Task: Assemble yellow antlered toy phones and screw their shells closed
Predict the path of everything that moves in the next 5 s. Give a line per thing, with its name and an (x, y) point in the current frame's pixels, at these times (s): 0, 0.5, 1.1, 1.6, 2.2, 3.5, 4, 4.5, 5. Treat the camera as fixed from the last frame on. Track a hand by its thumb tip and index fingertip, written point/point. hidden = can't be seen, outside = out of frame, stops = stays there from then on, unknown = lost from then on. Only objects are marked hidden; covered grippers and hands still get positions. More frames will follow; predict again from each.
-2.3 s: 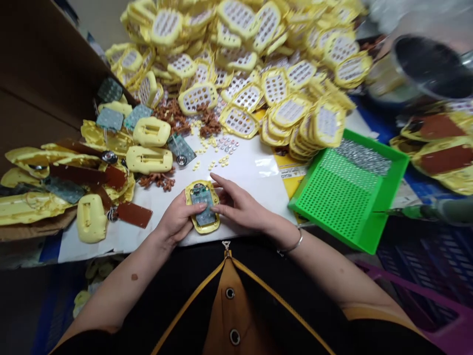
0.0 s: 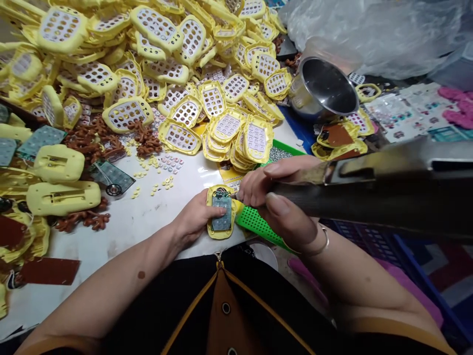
grey electric screwdriver: (362, 150) (345, 164) hidden hidden (385, 142) (373, 268) (364, 278) (356, 275) (360, 275)

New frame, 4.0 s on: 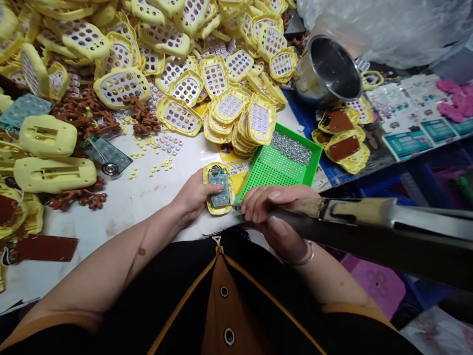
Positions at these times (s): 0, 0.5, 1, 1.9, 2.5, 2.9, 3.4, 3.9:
yellow phone back shell with circuit board: (218, 188) (218, 188) (219, 189) (116, 225) (106, 228) (86, 237) (99, 247) (120, 242)
grey electric screwdriver: (370, 231) (364, 228) (366, 229) (347, 214) stops
brown plastic antlers: hidden hidden hidden hidden (117, 158) (131, 203) (122, 200) (132, 195)
left hand: (228, 189)/(227, 172) (228, 190)/(227, 172) (228, 189)/(228, 172) (120, 226)/(131, 205) (106, 228)/(120, 206) (83, 244)/(106, 200) (104, 248)/(115, 216) (125, 242)/(132, 215)
right hand: (270, 224)/(275, 205) (270, 221)/(277, 201) (263, 217)/(265, 209) (145, 175)/(138, 167) (147, 169)/(118, 164) (157, 208)/(132, 218) (123, 214)/(130, 210) (138, 207)/(143, 195)

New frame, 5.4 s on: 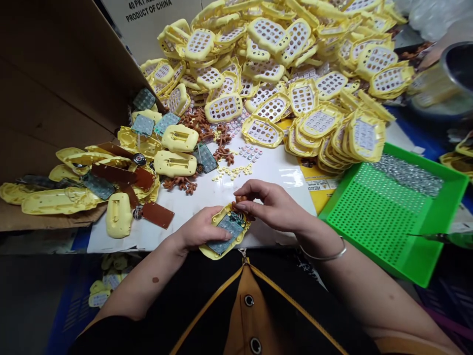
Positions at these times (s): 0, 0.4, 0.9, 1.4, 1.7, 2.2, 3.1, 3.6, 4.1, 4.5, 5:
yellow phone back shell with circuit board: (225, 232) (222, 220) (210, 211) (213, 211) (212, 205) (211, 225) (208, 198) (230, 191) (235, 193) (232, 228) (237, 219)
brown plastic antlers: (240, 204) (234, 190) (218, 179) (219, 178) (213, 170) (223, 183) (211, 163) (236, 162) (241, 166) (224, 189) (226, 191)
yellow phone front shell with keypad: (319, 122) (319, 122) (319, 122) (315, 126) (258, 155) (247, 213) (248, 201) (237, 196) (243, 197) (243, 226) (245, 215)
left hand: (235, 237)/(238, 220) (230, 223)/(232, 205) (218, 210)/(221, 198) (222, 211)/(222, 197) (220, 205)/(224, 191) (212, 228)/(229, 207) (201, 174)/(218, 171) (237, 189)/(229, 168) (242, 192)/(233, 169) (228, 195)/(231, 185) (240, 198)/(229, 191)
right hand: (236, 204)/(237, 197) (241, 171)/(236, 170) (253, 145)/(254, 123) (314, 126)/(307, 134) (271, 187)/(253, 185) (272, 224)/(244, 194) (252, 219)/(236, 196) (228, 220)/(228, 185) (232, 221)/(228, 193) (247, 248)/(222, 229) (234, 220)/(240, 216)

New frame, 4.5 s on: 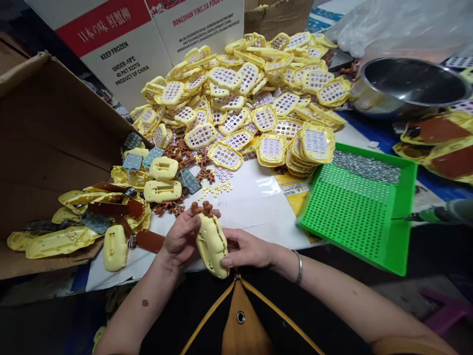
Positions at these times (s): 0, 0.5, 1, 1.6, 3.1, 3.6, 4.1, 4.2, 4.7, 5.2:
yellow phone back shell with circuit board: (211, 245) (220, 235) (217, 234) (221, 229) (260, 221) (244, 225) (240, 228) (240, 233) (244, 205) (252, 207)
brown plastic antlers: (202, 209) (208, 210) (207, 214) (213, 220) (278, 217) hidden hidden hidden (246, 172) (244, 167)
yellow phone front shell with keypad: (220, 242) (226, 230) (222, 236) (224, 234) (260, 216) (243, 221) (239, 224) (239, 229) (246, 207) (257, 206)
left hand: (203, 214)/(210, 204) (215, 216)/(210, 210) (220, 228)/(214, 217) (228, 233)/(223, 219) (253, 230)/(259, 220) (240, 232)/(246, 222) (236, 235)/(240, 222) (232, 238)/(242, 224) (243, 210)/(250, 206) (254, 212)/(262, 204)
right hand: (222, 262)/(206, 247) (218, 237)/(227, 232) (216, 243)/(226, 235) (230, 238)/(226, 231) (259, 224)/(267, 219) (247, 231)/(244, 215) (247, 229)/(247, 217) (243, 232)/(245, 225) (315, 237)/(327, 227) (252, 241)/(257, 246)

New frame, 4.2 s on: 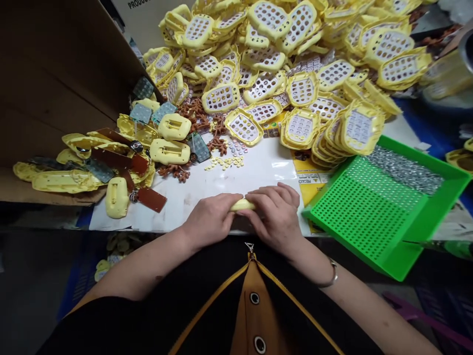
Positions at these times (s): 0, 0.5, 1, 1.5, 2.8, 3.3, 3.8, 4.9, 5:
yellow phone back shell with circuit board: (241, 206) (253, 179) (263, 182) (315, 197) (369, 209) (365, 209) (363, 211) stops
brown plastic antlers: hidden (266, 142) (266, 135) (333, 153) (393, 175) (391, 174) (394, 179) (387, 177) (388, 177)
yellow phone front shell with keypad: (241, 202) (255, 182) (267, 182) (316, 200) (370, 211) (366, 212) (364, 214) (360, 211) (361, 211)
left hand: (232, 210)/(244, 199) (253, 183)/(259, 181) (265, 187)/(274, 181) (328, 191)/(332, 180) (396, 206)/(386, 200) (400, 209)/(386, 198) (403, 213)/(387, 201) (389, 207)/(378, 200) (392, 208)/(378, 200)
right hand: (245, 206)/(248, 199) (331, 222)/(355, 213) (254, 215)/(256, 221) unknown

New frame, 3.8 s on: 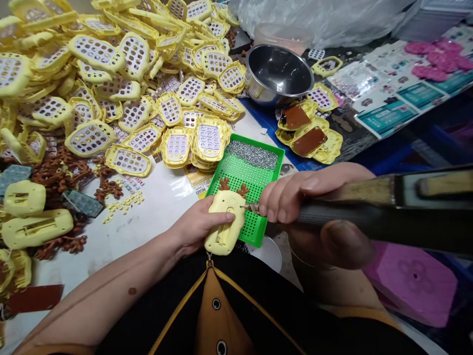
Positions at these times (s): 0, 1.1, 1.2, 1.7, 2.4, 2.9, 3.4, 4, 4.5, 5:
yellow phone back shell with circuit board: (225, 222) (225, 219) (225, 219) (225, 220) (224, 224) (222, 205) (221, 203) (216, 199) (216, 202) (217, 198)
grey electric screwdriver: (384, 209) (397, 175) (395, 171) (399, 212) (387, 203) (417, 191) (391, 172) (396, 240) (392, 278) outside
brown plastic antlers: (234, 187) (232, 185) (232, 185) (233, 186) (229, 186) (220, 171) (219, 169) (205, 167) (204, 171) (206, 165)
yellow phone front shell with keypad: (225, 224) (225, 221) (225, 221) (226, 222) (225, 226) (223, 207) (222, 205) (217, 201) (217, 204) (218, 200)
left hand: (240, 216)/(239, 202) (237, 210)/(236, 203) (238, 212)/(236, 203) (241, 212)/(238, 203) (240, 218)/(236, 209) (230, 194)/(227, 182) (228, 191)/(226, 180) (226, 196)/(217, 180) (227, 198)/(218, 180) (227, 195)/(217, 177)
right hand: (327, 234)/(308, 195) (299, 180)/(301, 164) (298, 179)/(300, 163) (378, 229)/(373, 196) (265, 229)/(267, 210) (324, 188)/(326, 170) (293, 178)/(291, 163) (383, 253)/(355, 218) (360, 300)/(330, 251) (297, 275)/(288, 245)

